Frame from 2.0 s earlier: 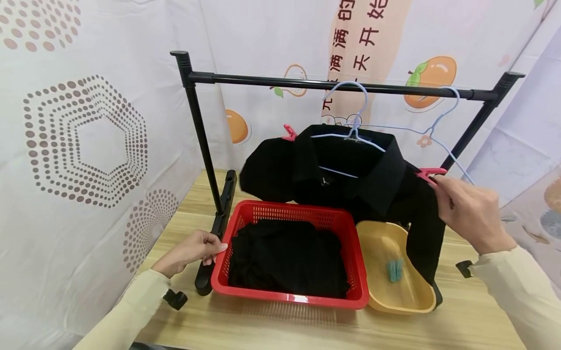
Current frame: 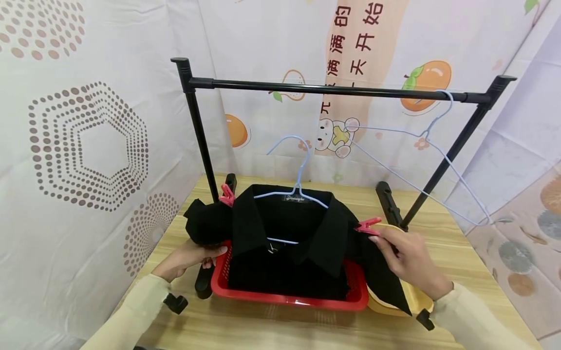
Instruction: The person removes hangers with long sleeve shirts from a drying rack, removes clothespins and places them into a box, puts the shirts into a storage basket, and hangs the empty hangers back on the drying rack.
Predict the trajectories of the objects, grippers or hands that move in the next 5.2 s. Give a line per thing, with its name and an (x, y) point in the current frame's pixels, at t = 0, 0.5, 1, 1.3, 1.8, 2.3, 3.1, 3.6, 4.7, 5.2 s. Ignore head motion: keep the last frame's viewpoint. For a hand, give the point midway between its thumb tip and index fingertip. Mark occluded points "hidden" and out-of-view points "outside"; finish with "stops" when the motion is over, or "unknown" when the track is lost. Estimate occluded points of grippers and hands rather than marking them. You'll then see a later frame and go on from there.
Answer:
light blue wire hanger: (295, 202) (284, 226) (287, 226) (289, 224) (293, 220) (293, 223) (289, 225) (287, 230) stops
red clothespin: (368, 227) (352, 243) (353, 244) (355, 241) (358, 238) (358, 237) (354, 238) (351, 242) (349, 243) (357, 238)
red clothespin: (227, 195) (224, 226) (229, 226) (232, 221) (236, 217) (235, 222) (233, 226) stops
left hand: (217, 255) (209, 260) (199, 244) (185, 214) (218, 230) (220, 237) (222, 240) (221, 244) stops
right hand: (373, 244) (359, 260) (359, 261) (361, 258) (364, 254) (365, 252) (359, 249) (354, 246) (353, 249) (364, 241)

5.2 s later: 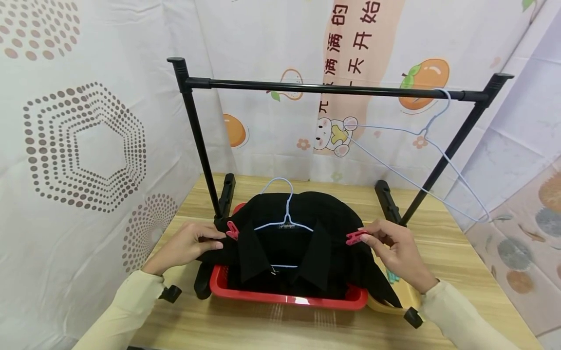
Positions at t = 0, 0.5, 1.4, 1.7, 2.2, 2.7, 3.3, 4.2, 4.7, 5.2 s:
red clothespin: (355, 237) (357, 232) (375, 231) (380, 232) (390, 237) (396, 241) (390, 248) (378, 251) stops
right hand: (363, 240) (364, 233) (379, 233) (385, 235) (393, 238) (398, 242) (391, 248) (383, 253) (386, 247) (373, 240)

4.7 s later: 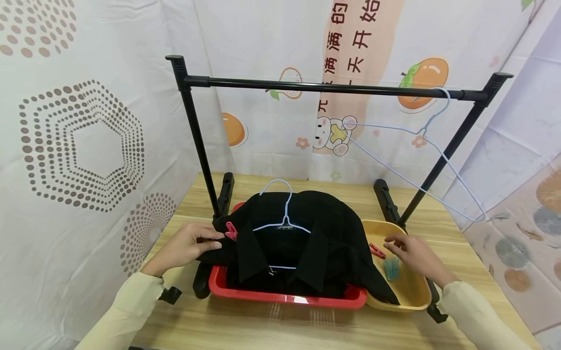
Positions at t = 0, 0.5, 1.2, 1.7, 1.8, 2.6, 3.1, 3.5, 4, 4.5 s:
black long sleeve shirt: (288, 246) (288, 246) (289, 246) (289, 245) (288, 245) (288, 251) (288, 259) (289, 263) (307, 218) (313, 236)
light blue wire hanger: (284, 231) (284, 231) (284, 231) (286, 231) (285, 232) (281, 223) (288, 209) (289, 213) (290, 226) (289, 227)
right hand: (385, 247) (372, 239) (339, 236) (311, 232) (308, 232) (270, 239) (254, 238) (239, 237) (220, 241) (222, 240)

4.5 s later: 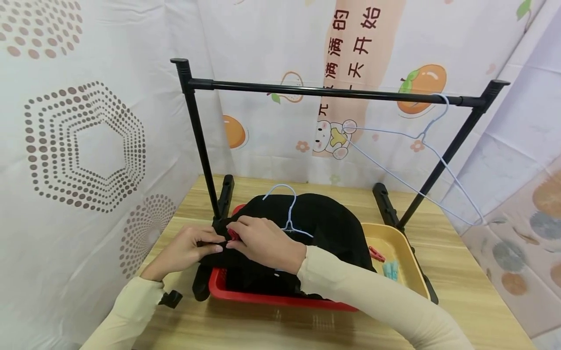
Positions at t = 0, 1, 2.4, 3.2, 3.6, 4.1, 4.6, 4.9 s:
black long sleeve shirt: (314, 238) (316, 237) (288, 248) stops
red clothespin: (233, 233) (235, 227) (293, 225) (319, 231) (333, 234) (355, 239) (372, 246) (383, 252)
right hand: (224, 242) (226, 235) (290, 227) (320, 232) (335, 234) (357, 239) (375, 246) (382, 253)

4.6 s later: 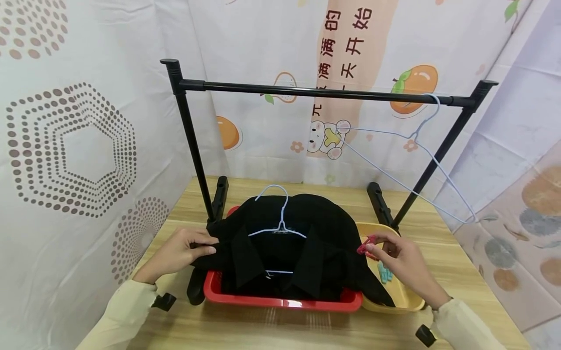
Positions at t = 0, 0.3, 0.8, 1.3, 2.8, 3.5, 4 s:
light blue wire hanger: (280, 236) (281, 236) (281, 236) (281, 236) (281, 236) (281, 231) (271, 229)
red clothespin: (366, 246) (377, 252) (385, 271) (391, 284) (397, 300) stops
left hand: (213, 250) (212, 250) (213, 249) (213, 249) (213, 250) (214, 245) (223, 241)
right hand: (369, 246) (376, 253) (383, 270) (386, 286) (375, 265) (358, 261) (353, 255)

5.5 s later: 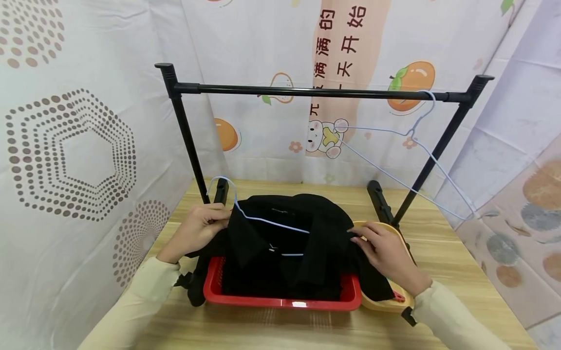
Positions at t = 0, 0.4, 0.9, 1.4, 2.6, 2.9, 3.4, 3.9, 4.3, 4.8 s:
right hand: (350, 238) (335, 242) (339, 238) (338, 239) (335, 239) (342, 233) (342, 233) (332, 244) (319, 246) (332, 234)

